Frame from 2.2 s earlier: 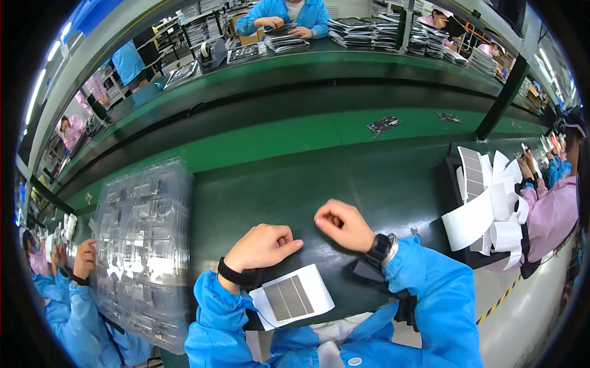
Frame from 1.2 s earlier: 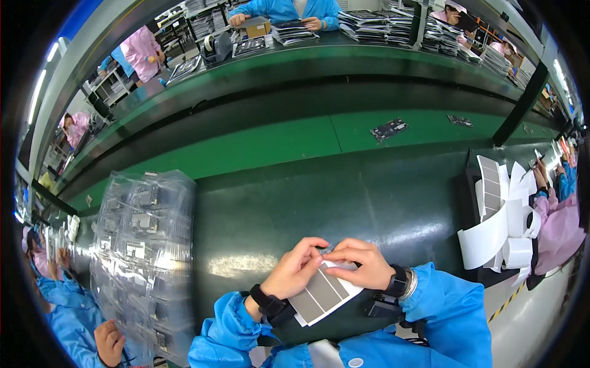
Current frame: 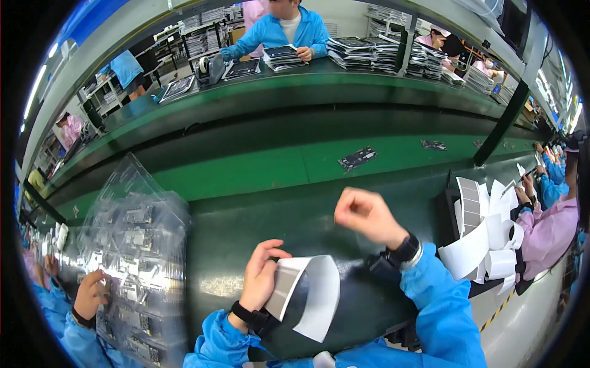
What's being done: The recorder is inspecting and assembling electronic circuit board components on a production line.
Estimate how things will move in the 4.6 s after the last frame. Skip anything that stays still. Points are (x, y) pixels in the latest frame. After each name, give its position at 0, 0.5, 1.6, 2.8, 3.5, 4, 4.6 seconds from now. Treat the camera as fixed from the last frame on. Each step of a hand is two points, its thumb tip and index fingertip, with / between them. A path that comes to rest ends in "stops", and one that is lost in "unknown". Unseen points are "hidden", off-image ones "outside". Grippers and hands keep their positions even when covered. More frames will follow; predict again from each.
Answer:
white backing sheet with gray adhesive strips: (306, 287) (296, 308) hidden (294, 328) (306, 326) stops
circuit board with metal shields: (358, 158) (351, 161) (321, 263) (324, 268) stops
thin gray adhesive strip: hidden (364, 136) (352, 228) (317, 246) stops
left hand: (275, 266)/(282, 242) (272, 250)/(284, 247) outside (302, 260)/(306, 268) (302, 268)/(296, 273) stops
right hand: (338, 218)/(337, 214) (344, 175)/(362, 136) (356, 261)/(366, 228) (337, 257)/(343, 249) (334, 266)/(341, 264) stops

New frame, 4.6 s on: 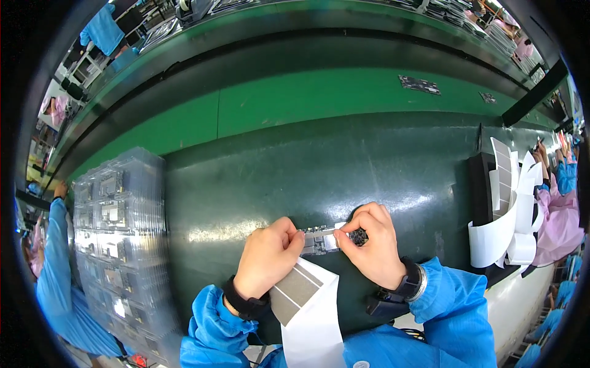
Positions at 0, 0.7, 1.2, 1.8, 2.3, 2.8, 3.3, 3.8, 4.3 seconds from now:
white backing sheet with gray adhesive strips: (308, 308) (303, 305) (302, 298) (301, 292) (301, 288) (304, 291) (308, 307) (311, 313) (312, 329)
circuit board with metal shields: (331, 239) (324, 241) (325, 239) (335, 107) (300, 106) stops
circuit board with metal shields: (419, 85) (419, 85) (419, 85) (419, 85) (382, 83) (386, 64) (320, 203) (341, 249) (346, 248)
thin gray adhesive strip: (320, 233) (319, 242) hidden hidden (295, 102) stops
left hand: (301, 235)/(292, 242) (295, 233)/(283, 240) (268, 217)/(272, 217) (271, 215)/(275, 216) (275, 217)/(277, 217) (275, 215)/(281, 218) (289, 223)/(299, 234) (293, 225)/(303, 239) (304, 245)/(302, 228)
right hand: (340, 233)/(351, 231) (332, 241)/(327, 216) (316, 254)/(296, 233) (322, 127)/(316, 119) (375, 97)/(377, 71) (393, 73)/(393, 75) (339, 193)/(336, 197) (337, 271)/(326, 262) (312, 288)/(304, 269)

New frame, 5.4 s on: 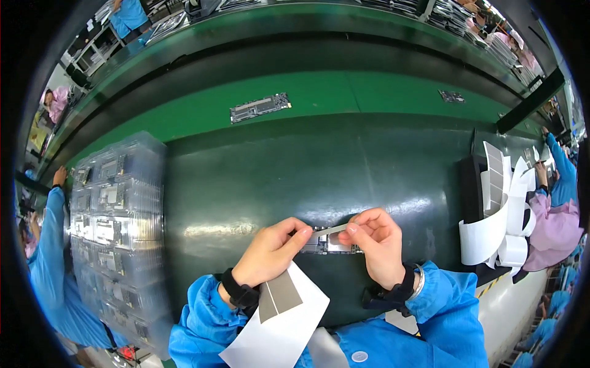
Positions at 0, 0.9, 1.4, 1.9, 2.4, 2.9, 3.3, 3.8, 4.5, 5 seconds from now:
white backing sheet with gray adhesive strips: (281, 313) (307, 306) (307, 306) (308, 305) (310, 305) (312, 306) (306, 302) (309, 302) (322, 291) (329, 289)
circuit board with metal shields: (332, 241) (332, 241) (332, 241) (332, 241) (332, 241) (341, 235) (343, 237) (348, 245) (377, 90) (381, 100)
circuit board with metal shields: (451, 96) (451, 96) (451, 96) (451, 96) (451, 96) (451, 96) (451, 96) (451, 96) (451, 96) (420, 95)
thin gray adhesive strip: (330, 230) (333, 229) (333, 231) (333, 230) (335, 229) (336, 228) (335, 231) (339, 241) (384, 81) (381, 96)
left hand: (304, 231)/(306, 236) (313, 232)/(303, 237) (313, 232)/(303, 237) (314, 231)/(303, 237) (316, 231)/(305, 237) (313, 232)/(298, 238) (308, 226)/(292, 235) (303, 220)/(291, 234) (312, 209)/(308, 228) (319, 211)/(314, 230)
right hand: (350, 228)/(354, 221) (349, 238)/(360, 239) (349, 238)/(360, 239) (349, 237)/(360, 237) (352, 236)/(361, 236) (352, 235)/(364, 231) (354, 231)/(367, 233) (349, 245)/(358, 221) (359, 109)/(366, 98) (401, 102)/(409, 102)

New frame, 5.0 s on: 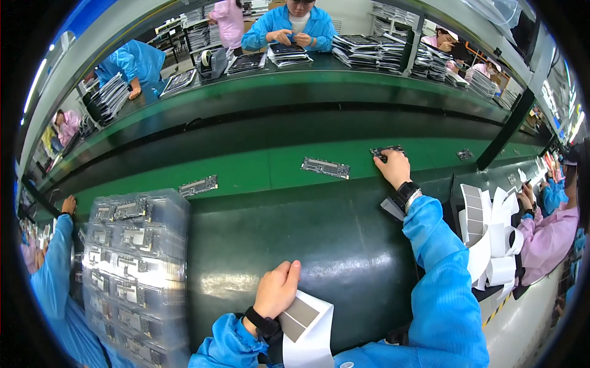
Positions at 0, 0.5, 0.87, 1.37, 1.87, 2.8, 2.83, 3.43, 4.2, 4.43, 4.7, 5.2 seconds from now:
white backing sheet with gray adhesive strips: (308, 327) (314, 328) (321, 331) (333, 330) (332, 332) (337, 329) (337, 329) (320, 338) (322, 337) stops
circuit board with metal shields: (387, 152) (347, 181) (341, 264) (347, 270) stops
left hand: (296, 262)/(295, 278) (303, 261)/(302, 276) (297, 256)/(305, 272) (295, 260)/(310, 263) (301, 263)/(309, 261) (301, 263)/(310, 262) (301, 263)/(310, 262) (319, 265)/(323, 280) (322, 270)/(318, 274) stops
right hand: (376, 156)/(385, 155) (383, 170)/(373, 171) (373, 256)/(367, 254) (319, 303)/(315, 289) (316, 304)/(309, 292) (320, 299)/(320, 294) (320, 299)/(320, 294) (364, 264)/(363, 258) (357, 267)/(358, 261) (353, 269)/(358, 266) (354, 270)/(359, 267) unknown

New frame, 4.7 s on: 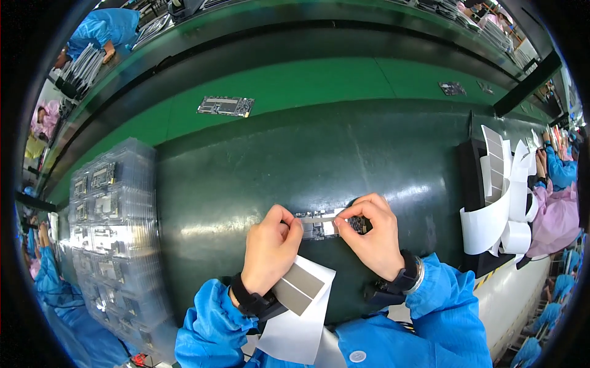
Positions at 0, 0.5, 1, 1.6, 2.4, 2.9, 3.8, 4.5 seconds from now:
circuit board with metal shields: (332, 224) (332, 224) (332, 224) (332, 224) (329, 224) (326, 226) (330, 226) (353, 74)
left hand: (296, 221)/(290, 228) (296, 221)/(289, 228) (297, 220)/(290, 227) (298, 220)/(291, 227) (296, 221)/(286, 227) (295, 221)/(280, 216) (288, 211)/(285, 212) (293, 212)/(291, 212)

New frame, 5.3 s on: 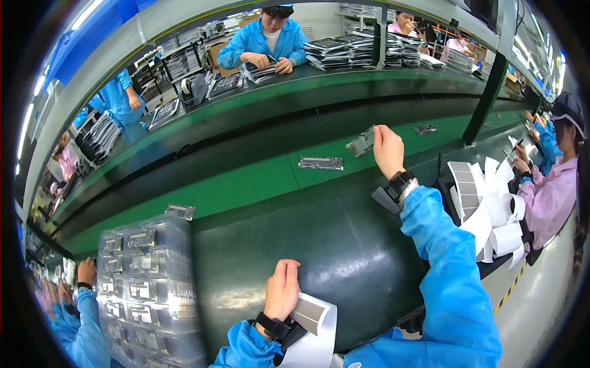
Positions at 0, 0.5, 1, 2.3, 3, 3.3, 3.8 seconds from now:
white backing sheet with gray adhesive strips: (312, 328) (311, 331) (311, 326) (313, 335) (305, 338) stops
circuit board with metal shields: (363, 142) (339, 256) (329, 285) (328, 271) stops
thin gray adhesive strip: hidden hidden hidden hidden (330, 258) (327, 262) (322, 275)
left hand: (293, 262)/(298, 265) (289, 262)/(300, 266) (283, 261)/(297, 262) (301, 267)/(301, 264) (304, 268)/(314, 272) (306, 269)/(309, 273) (307, 279)/(302, 285)
right hand: (378, 128)/(379, 133) (338, 220)/(332, 225) (323, 285)/(308, 260) (315, 298)/(313, 293) (349, 252)/(351, 248) (345, 256)/(349, 253) (340, 271)/(345, 267)

